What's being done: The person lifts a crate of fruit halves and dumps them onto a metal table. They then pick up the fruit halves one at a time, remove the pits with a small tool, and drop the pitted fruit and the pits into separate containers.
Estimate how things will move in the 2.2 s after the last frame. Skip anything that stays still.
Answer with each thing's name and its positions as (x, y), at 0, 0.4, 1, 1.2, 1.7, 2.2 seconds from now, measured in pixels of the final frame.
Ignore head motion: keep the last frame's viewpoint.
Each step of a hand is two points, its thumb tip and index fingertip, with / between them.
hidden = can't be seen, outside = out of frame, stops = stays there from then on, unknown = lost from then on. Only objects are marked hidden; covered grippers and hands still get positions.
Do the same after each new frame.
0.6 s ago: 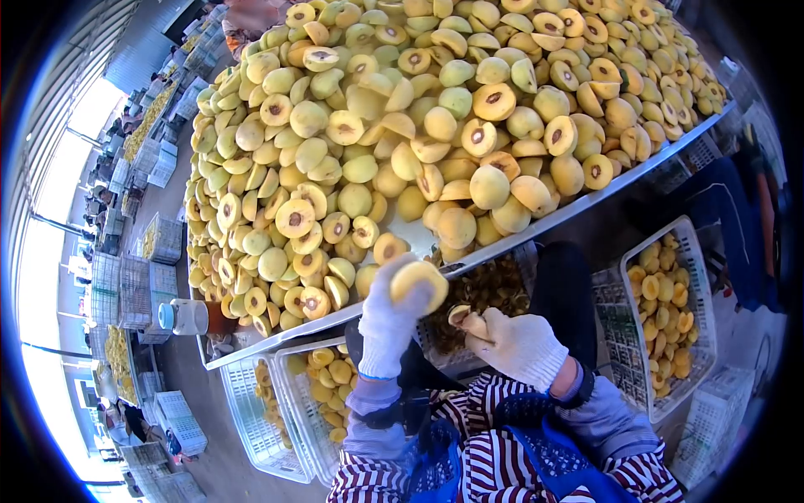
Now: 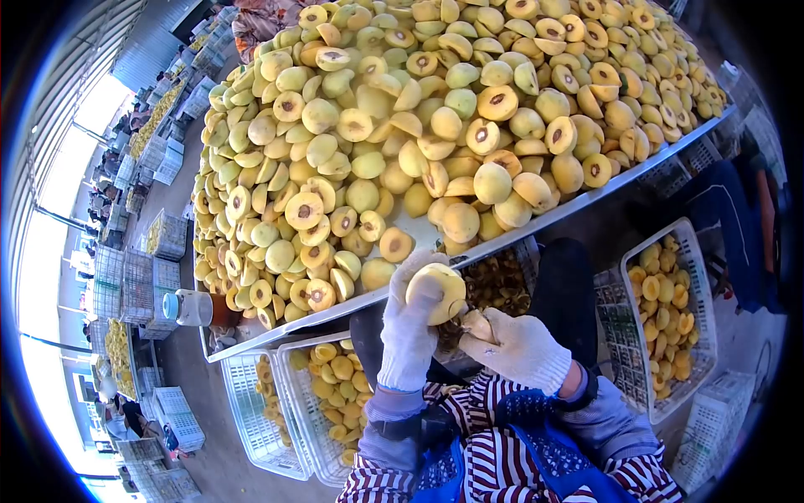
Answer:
yellow peach half: (436, 293) (453, 308) (455, 315) (441, 315) (447, 313) (459, 314)
small pitting tool with metal loop: (476, 324) (471, 324) (495, 303) (483, 328) (471, 330) (488, 340)
left hand: (434, 285)/(427, 256) (429, 306)/(436, 270) (456, 312)/(441, 272) (436, 311)/(435, 273) (405, 309)/(425, 268) (466, 316)/(451, 290)
right hand: (463, 342)/(480, 329) (455, 348)/(463, 336) (472, 335)/(468, 322) (464, 347)/(466, 337) (453, 354)/(459, 341) (460, 365)/(466, 379)

